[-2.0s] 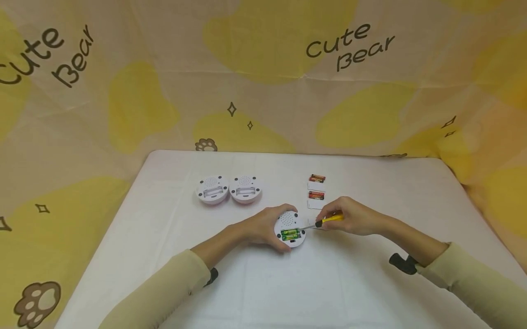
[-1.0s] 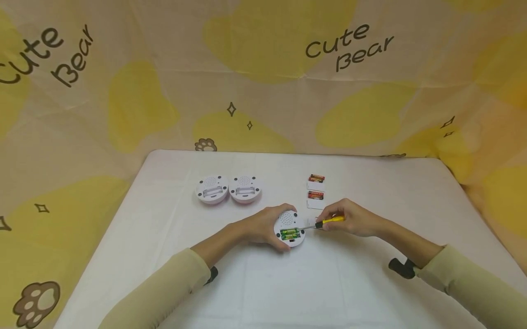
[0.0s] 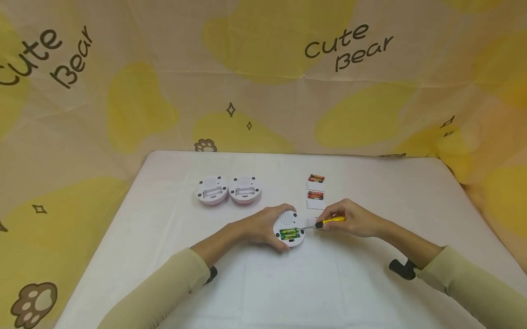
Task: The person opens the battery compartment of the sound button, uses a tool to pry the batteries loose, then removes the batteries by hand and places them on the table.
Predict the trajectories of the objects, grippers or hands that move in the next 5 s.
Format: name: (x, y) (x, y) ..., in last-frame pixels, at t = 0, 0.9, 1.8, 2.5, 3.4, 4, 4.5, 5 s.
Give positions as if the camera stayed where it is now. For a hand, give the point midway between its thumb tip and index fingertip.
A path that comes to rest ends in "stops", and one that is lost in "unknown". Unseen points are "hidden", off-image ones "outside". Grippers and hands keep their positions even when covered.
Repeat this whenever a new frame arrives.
yellow-handled screwdriver: (324, 222) (327, 221) (333, 210) (352, 180) (352, 188) (349, 193) stops
right hand: (318, 228) (320, 228) (325, 213) (348, 181) (350, 189) (345, 194) (329, 192) (302, 215)

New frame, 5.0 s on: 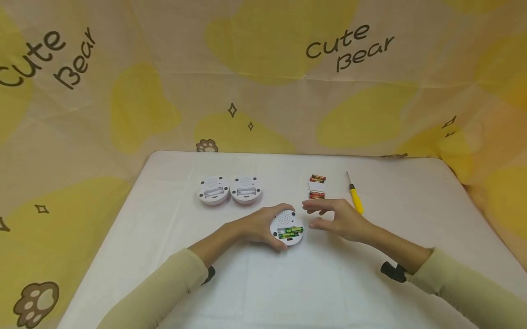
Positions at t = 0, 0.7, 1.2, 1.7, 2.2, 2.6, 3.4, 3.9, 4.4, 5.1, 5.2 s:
green battery: (293, 230) (293, 230) (293, 230) (298, 225) (315, 210) (317, 212) (317, 216) hidden hidden (318, 216) (318, 216)
right hand: (303, 216) (295, 229) (294, 228) (299, 223) (315, 209) (316, 210) (316, 213) (292, 224) (284, 234) stops

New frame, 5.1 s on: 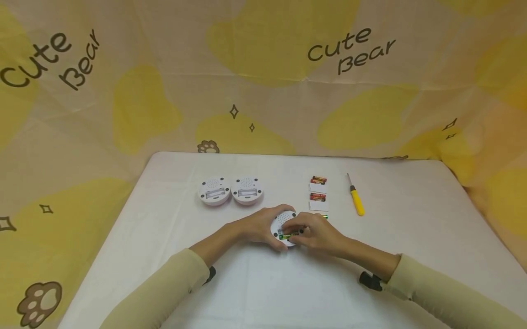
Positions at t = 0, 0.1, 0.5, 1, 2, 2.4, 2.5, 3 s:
round white sound button: (287, 228) (287, 229) (287, 229) (288, 228) (291, 219) (290, 206) (290, 203) hidden
green battery: (287, 237) (287, 237) (286, 236) (307, 209) (319, 211) (319, 212) (319, 212) hidden
left hand: (288, 230) (289, 230) (289, 230) (289, 230) (292, 218) (288, 202) (288, 200) unknown
right hand: (283, 237) (283, 236) (283, 234) (304, 208) (317, 209) stops

